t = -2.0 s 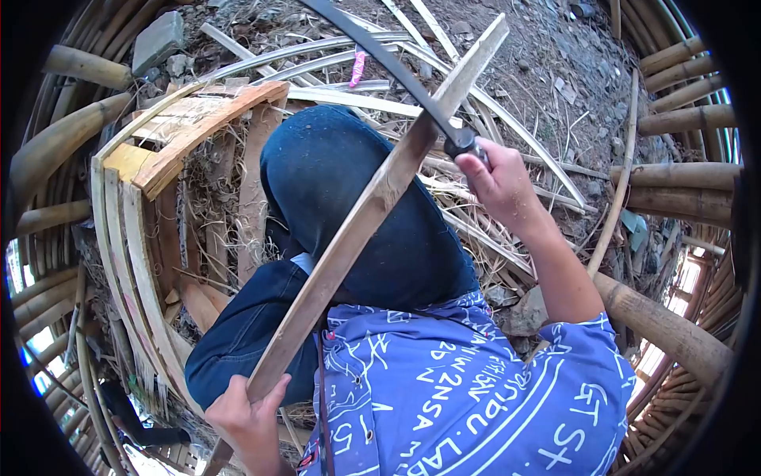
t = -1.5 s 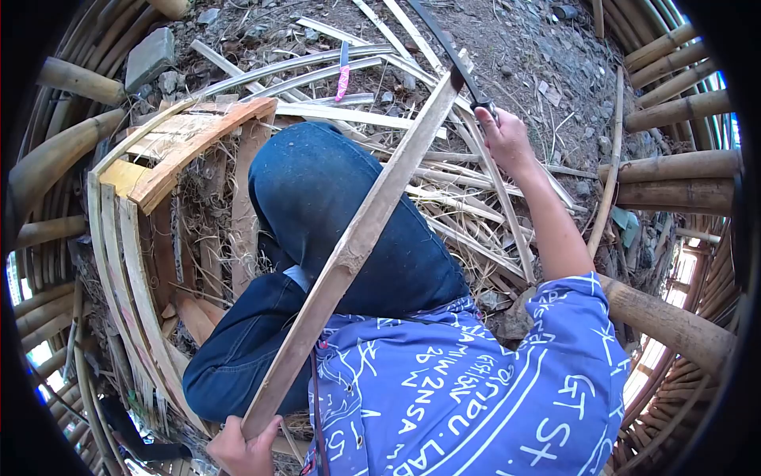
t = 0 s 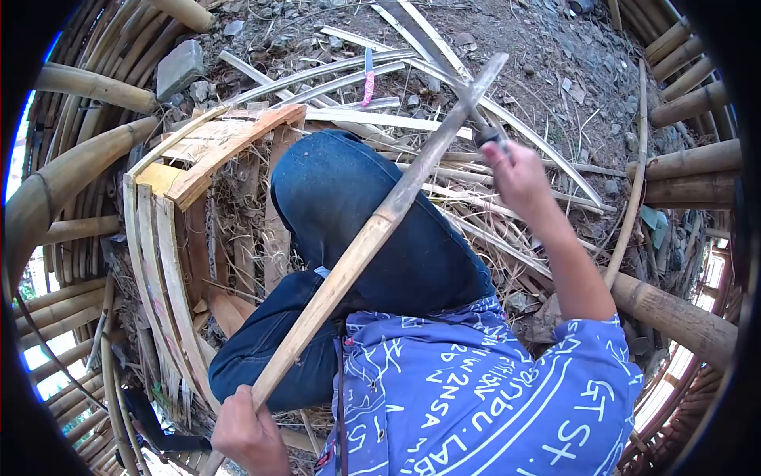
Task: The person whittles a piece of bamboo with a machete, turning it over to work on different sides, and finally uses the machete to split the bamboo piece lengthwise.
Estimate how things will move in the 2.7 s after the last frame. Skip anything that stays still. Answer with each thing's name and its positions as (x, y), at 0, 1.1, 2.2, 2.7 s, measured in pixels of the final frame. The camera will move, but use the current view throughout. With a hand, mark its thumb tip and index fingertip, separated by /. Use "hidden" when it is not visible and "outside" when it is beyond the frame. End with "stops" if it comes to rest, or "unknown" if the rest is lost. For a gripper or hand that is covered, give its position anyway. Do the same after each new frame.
long flat bamboo slat: (360, 252) (358, 239) (341, 237) (334, 238)
machete: (464, 98) (497, 67) (455, 58) (531, 79)
left hand: (256, 395)/(242, 389) (251, 399)/(246, 399) (237, 406)/(230, 410) (224, 418)/(227, 424)
right hand: (486, 145)/(491, 167) (510, 113)/(510, 141) (482, 108)/(492, 123) (532, 121)/(518, 144)

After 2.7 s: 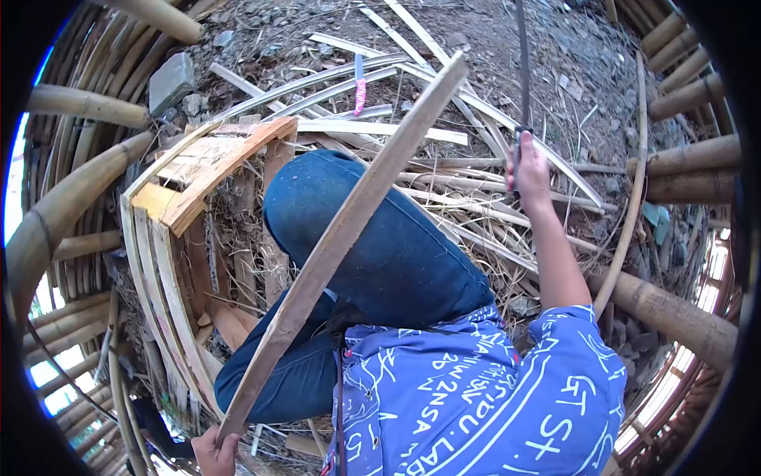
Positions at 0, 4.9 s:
long flat bamboo slat: (329, 253) (255, 287)
machete: (526, 83) (444, 112)
left hand: (231, 432)/(234, 437) outside
right hand: (528, 128)/(514, 152) (468, 149)/(478, 179)

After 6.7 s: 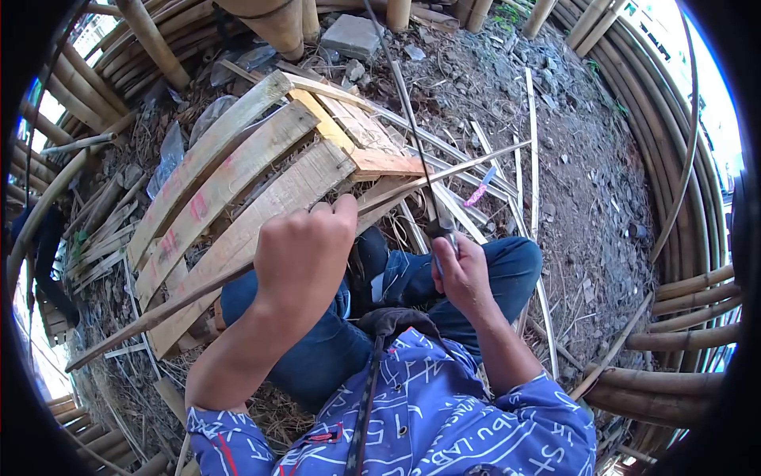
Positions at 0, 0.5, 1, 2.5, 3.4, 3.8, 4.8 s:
long flat bamboo slat: (360, 209) (330, 210) (434, 260) (480, 302) (477, 298) (484, 299) (473, 310)
machete: (419, 149) (455, 184) (537, 194) (532, 239) (570, 258) (491, 236) (561, 232)
left hand: (346, 222)/(330, 218) (322, 225)/(308, 221) (416, 271)/(411, 269) (457, 310)/(462, 305) (461, 301)/(454, 301) (479, 299)/(467, 300) (451, 315)/(443, 316)
right hand: (437, 233)/(437, 256) (452, 237)/(444, 256) (515, 271)/(494, 281) (528, 297)/(530, 303) (553, 301)/(535, 312) (501, 309)/(510, 315) (558, 273)/(555, 289)

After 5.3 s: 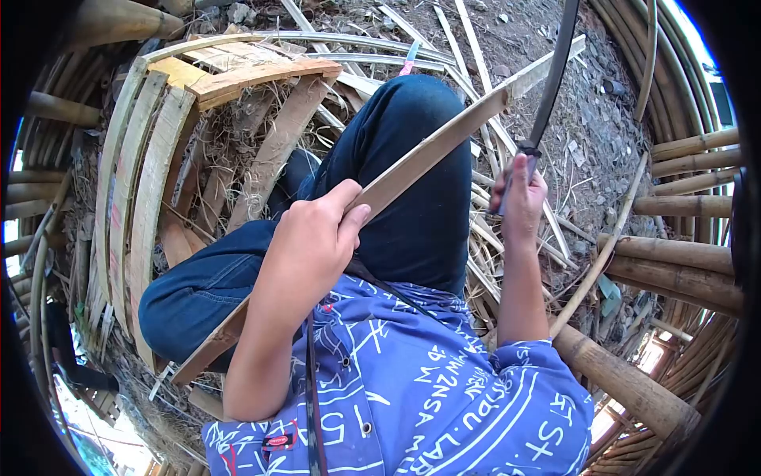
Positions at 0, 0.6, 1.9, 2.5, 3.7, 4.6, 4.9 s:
long flat bamboo slat: (378, 195) (388, 183) (386, 190) (367, 192) (329, 227) (361, 224) (374, 208)
machete: (548, 101) (536, 92) (493, 82) (583, 99) (578, 90) (590, 84) (563, 69)
left hand: (359, 204)/(352, 208) (390, 206)/(362, 188) (356, 224)/(344, 189) (306, 253)/(300, 224) (245, 330)/(168, 245) (323, 281)/(319, 288) (356, 251)/(349, 262)
right hand: (524, 149)/(508, 169) (500, 154)/(483, 168) (499, 134)/(503, 145) (573, 131)/(568, 146) (489, 126)/(504, 132) (495, 113)/(513, 119) (522, 136)/(505, 142)

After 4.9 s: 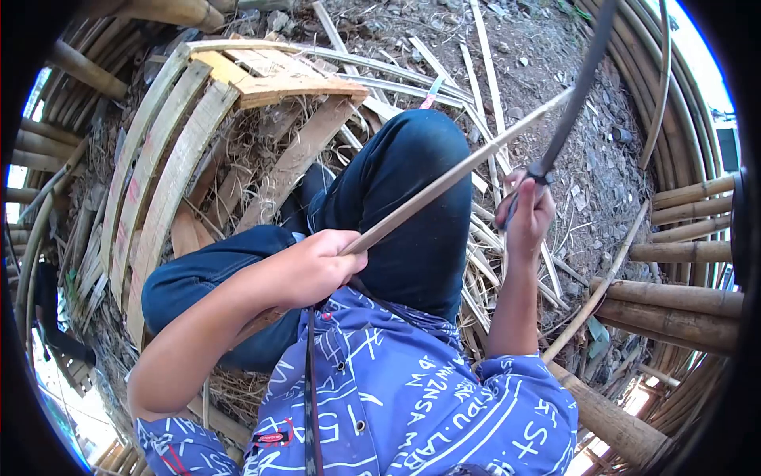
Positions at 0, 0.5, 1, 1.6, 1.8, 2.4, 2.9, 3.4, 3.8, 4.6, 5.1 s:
long flat bamboo slat: (390, 224) (426, 194) (425, 197) (410, 210) (415, 210) (403, 223) (411, 212) (411, 213) (409, 211) (400, 218) (378, 185)
machete: (568, 119) (401, 115) (427, 107) (522, 103) (527, 119) (553, 113) (475, 119) (524, 106) (569, 126) (584, 142) (497, 130)
left hand: (369, 260)/(361, 270) (432, 208)/(423, 225) (426, 208)/(415, 224) (374, 258)/(362, 276) (390, 243)/(376, 259) (360, 260)/(345, 259) (385, 244)/(369, 253) (374, 261)/(362, 274) (335, 285)/(328, 296) (315, 291)/(303, 298) (385, 211)/(374, 231)
right hand: (526, 175)/(510, 180) (445, 215)/(470, 222) (462, 192)/(483, 198) (527, 151)/(527, 173) (527, 172)/(515, 200) (551, 156)/(541, 188) (493, 182)/(499, 198) (525, 145)/(529, 165) (560, 156)/(557, 178) (574, 174)/(564, 201) (497, 205)/(477, 224)

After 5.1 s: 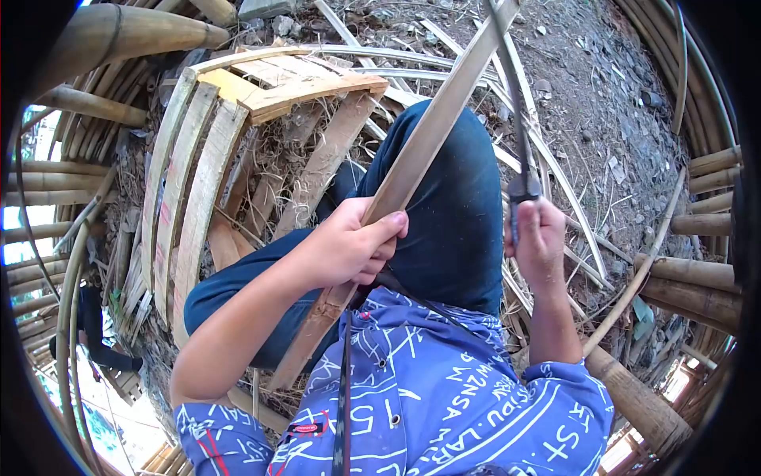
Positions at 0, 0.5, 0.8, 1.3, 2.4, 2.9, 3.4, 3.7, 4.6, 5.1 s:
long flat bamboo slat: (398, 188) (421, 193) (424, 194) (418, 202) (412, 224) (414, 207) (420, 200) (404, 196) (416, 199) (410, 198)
machete: (518, 113) (380, 115) (371, 126) (357, 143) (560, 100) (480, 98) (510, 83) (601, 109) (573, 85) (566, 107)
left hand: (408, 214)/(399, 235) (442, 241)/(432, 227) (431, 236)/(421, 219) (420, 239)/(412, 220) (395, 273)/(386, 257) (415, 285)/(400, 261) (413, 302)/(390, 272) (388, 308)/(366, 288) (368, 331)/(348, 307) (396, 297)/(377, 279)
right hand: (526, 197)/(509, 217) (447, 214)/(471, 221) (456, 216)/(492, 214) (451, 228)/(491, 212) (567, 146)/(560, 167) (512, 166)/(523, 183) (533, 137)/(541, 159) (595, 153)/(580, 178) (581, 118)/(579, 146) (563, 154)/(533, 173)

